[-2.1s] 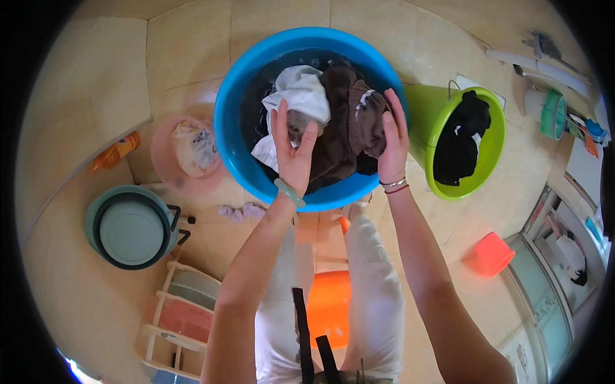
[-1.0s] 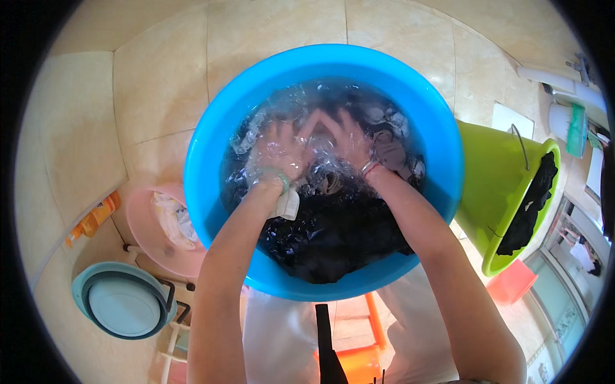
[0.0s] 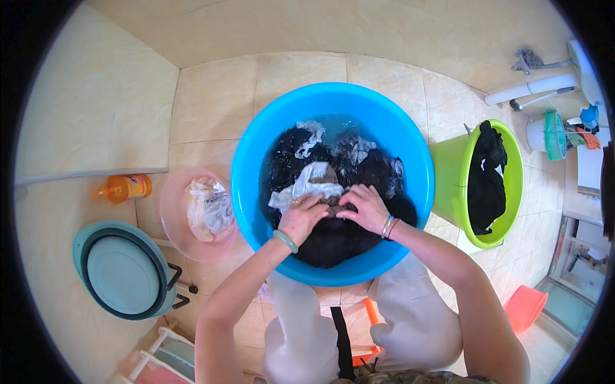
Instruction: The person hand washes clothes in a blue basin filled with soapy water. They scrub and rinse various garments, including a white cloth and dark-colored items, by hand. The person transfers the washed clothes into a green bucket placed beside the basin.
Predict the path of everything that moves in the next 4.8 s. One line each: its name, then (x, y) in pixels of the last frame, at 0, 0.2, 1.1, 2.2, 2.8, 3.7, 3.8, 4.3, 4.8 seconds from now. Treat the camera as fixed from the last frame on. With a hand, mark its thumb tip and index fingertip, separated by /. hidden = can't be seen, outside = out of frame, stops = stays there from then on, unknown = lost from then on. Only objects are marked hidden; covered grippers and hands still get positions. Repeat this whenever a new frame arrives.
white and brown garment: (309, 186) (308, 198) (304, 206) (319, 225) (318, 216) (335, 183) (333, 165) (300, 165) (299, 165)
black garment with white lace trim: (300, 149) (300, 149) (302, 178) (346, 196) (347, 187) stops
dark brown garment: (371, 171) (371, 171) (371, 171) (379, 192) (381, 195) (376, 184) stops
left hand: (324, 215)/(325, 207) (327, 229)/(328, 222) (327, 230)/(329, 210) (311, 197)/(307, 199) (301, 222)/(297, 212) (294, 208)/(296, 197) (283, 190)/(286, 182) (299, 180)/(293, 152) (279, 148)/(296, 149)
right hand: (340, 216)/(345, 206) (339, 230)/(345, 221) (312, 178)/(314, 174) (349, 176)/(362, 180) (352, 186)/(356, 179) (387, 131)/(377, 134) (394, 117)/(389, 123) (316, 161)/(313, 144) (297, 169)/(302, 154)

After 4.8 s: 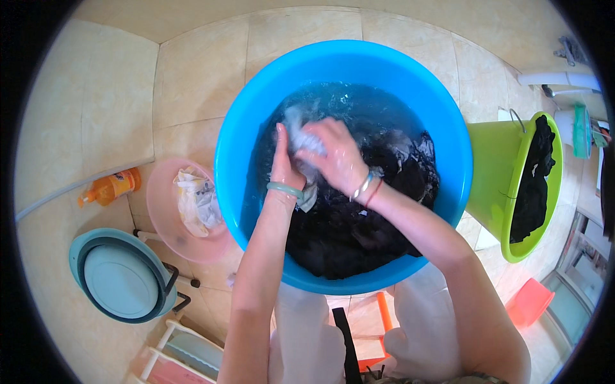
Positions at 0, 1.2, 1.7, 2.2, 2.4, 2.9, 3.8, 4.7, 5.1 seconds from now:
white and brown garment: (306, 146) (308, 150) (306, 150) (285, 170) (322, 165) (308, 140) (285, 159) (299, 155) (303, 146)
left hand: (280, 124)/(302, 124) (283, 138)/(271, 129) (295, 126)/(310, 114) (290, 139)/(304, 128) (293, 138)/(310, 133) (280, 132)/(283, 124) (275, 136)/(292, 133) (289, 127)/(295, 108) (287, 129)/(310, 115)
right hand: (302, 153)/(308, 134) (329, 126)/(332, 114) (271, 224)/(280, 207) (272, 164)/(278, 165) (317, 120)/(323, 122) (322, 131)/(327, 118) (276, 153)/(286, 155) (282, 223)/(288, 204) (258, 195)/(271, 196)

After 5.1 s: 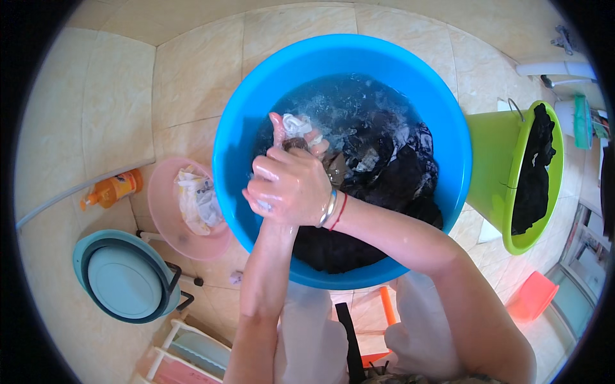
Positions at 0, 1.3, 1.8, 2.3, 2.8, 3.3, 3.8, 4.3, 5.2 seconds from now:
white and brown garment: (298, 142) (294, 148) (287, 138) (303, 136) (291, 146) (297, 143) (309, 147) (307, 142) (305, 167)
left hand: (282, 127)/(305, 112) (270, 120)/(286, 109) (266, 126)/(293, 120) (261, 134)/(267, 123) (279, 122)/(292, 106) (278, 129)/(295, 116) (275, 126)/(291, 119) (277, 128)/(291, 119) (284, 140)/(289, 136)
right hand: (255, 192)/(267, 192) (268, 235)/(276, 220) (256, 174)/(266, 175) (322, 114)/(324, 94) (286, 196)/(288, 187) (255, 203)/(267, 198) (310, 100)/(318, 105) (314, 118)/(318, 110) (292, 137)/(300, 139)

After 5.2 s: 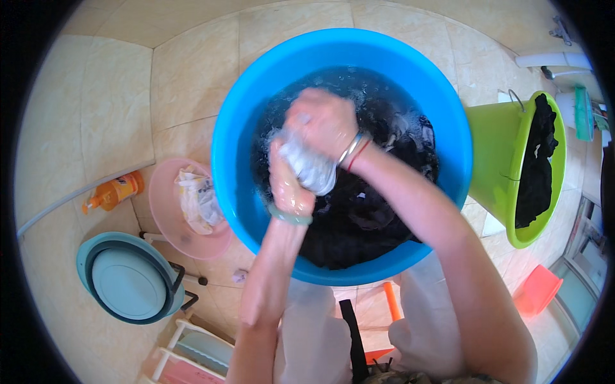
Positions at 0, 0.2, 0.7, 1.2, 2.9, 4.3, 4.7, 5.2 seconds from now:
white and brown garment: (307, 161) (316, 134) (305, 135) (308, 145) (350, 167) (356, 222) (346, 226) (353, 189)
left hand: (286, 135)/(291, 131) (275, 123)/(291, 113) (279, 122)/(293, 110) (284, 129)/(300, 114) (317, 161)/(344, 140) (366, 256)/(378, 256) (373, 264)/(371, 265) (347, 215)/(342, 182)
right hand: (293, 132)/(302, 133) (328, 94)/(334, 95) (311, 123)/(314, 112) (254, 213)/(267, 206) (376, 130)/(357, 111) (323, 172)/(325, 198) (307, 195)/(339, 215) (371, 150)/(349, 161)

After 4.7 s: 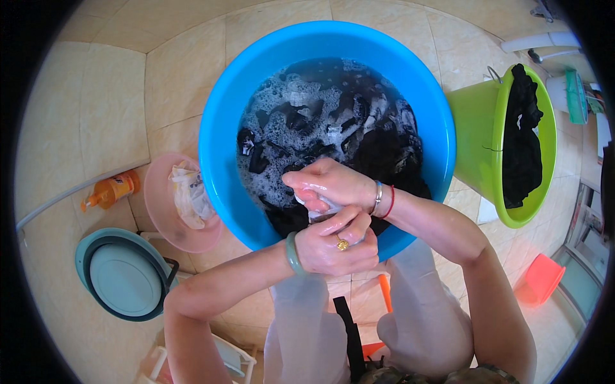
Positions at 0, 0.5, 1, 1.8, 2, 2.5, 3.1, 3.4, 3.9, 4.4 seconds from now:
white and brown garment: (323, 207) (330, 172) (468, 141) (548, 149) stops
black garment with white lace trim: (283, 139) (283, 139) (283, 139) (307, 132) (288, 137) (294, 130) (278, 124) (267, 142) (270, 142) (280, 145)
left hand: (354, 246)/(352, 246) (326, 199)/(317, 164) (339, 141)/(342, 131) (280, 133)/(278, 134) (259, 136)/(256, 134) (270, 157)/(259, 145) (275, 132)/(259, 120) (251, 120)/(279, 114) (261, 128)/(281, 113) (257, 134)/(271, 126)
right hand: (282, 177)/(314, 196) (343, 132)/(325, 145) (506, 168)/(511, 139) (556, 160)/(558, 149) (556, 162)/(560, 151) (326, 146)/(319, 98) (299, 120)/(303, 91) (273, 205)/(272, 196) (248, 185)/(258, 182) (291, 105)/(298, 109)

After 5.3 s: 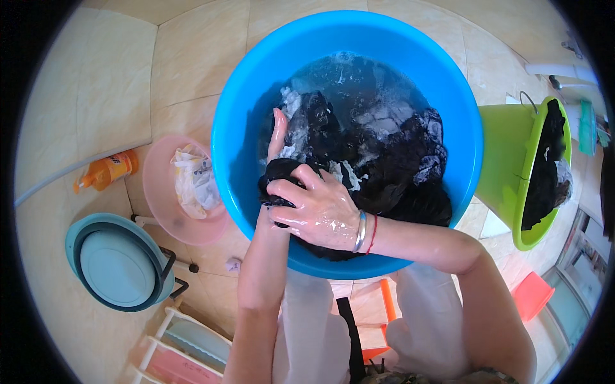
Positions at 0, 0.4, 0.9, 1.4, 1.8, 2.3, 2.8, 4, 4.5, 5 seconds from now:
black garment with white lace trim: (303, 149) (301, 138) (304, 132) (295, 131) (295, 151) (298, 160) (294, 129) (290, 157) (294, 126) (300, 140)
left hand: (273, 107)/(313, 99) (273, 121)/(301, 108) (267, 132)/(281, 120) (274, 119)/(292, 110) (277, 119)/(302, 107) (274, 132)/(293, 116) (272, 134)/(270, 125) (274, 130)/(288, 108) (259, 129)/(271, 124) (268, 108)/(298, 100)
right hand: (282, 225)/(280, 215) (260, 189)/(272, 180) (324, 88)/(334, 85) (304, 130)/(301, 114) (259, 223)/(265, 206) (273, 133)/(283, 133) (321, 121)/(319, 100) (268, 130)/(279, 130) (318, 114)/(316, 88) (289, 186)/(291, 182)

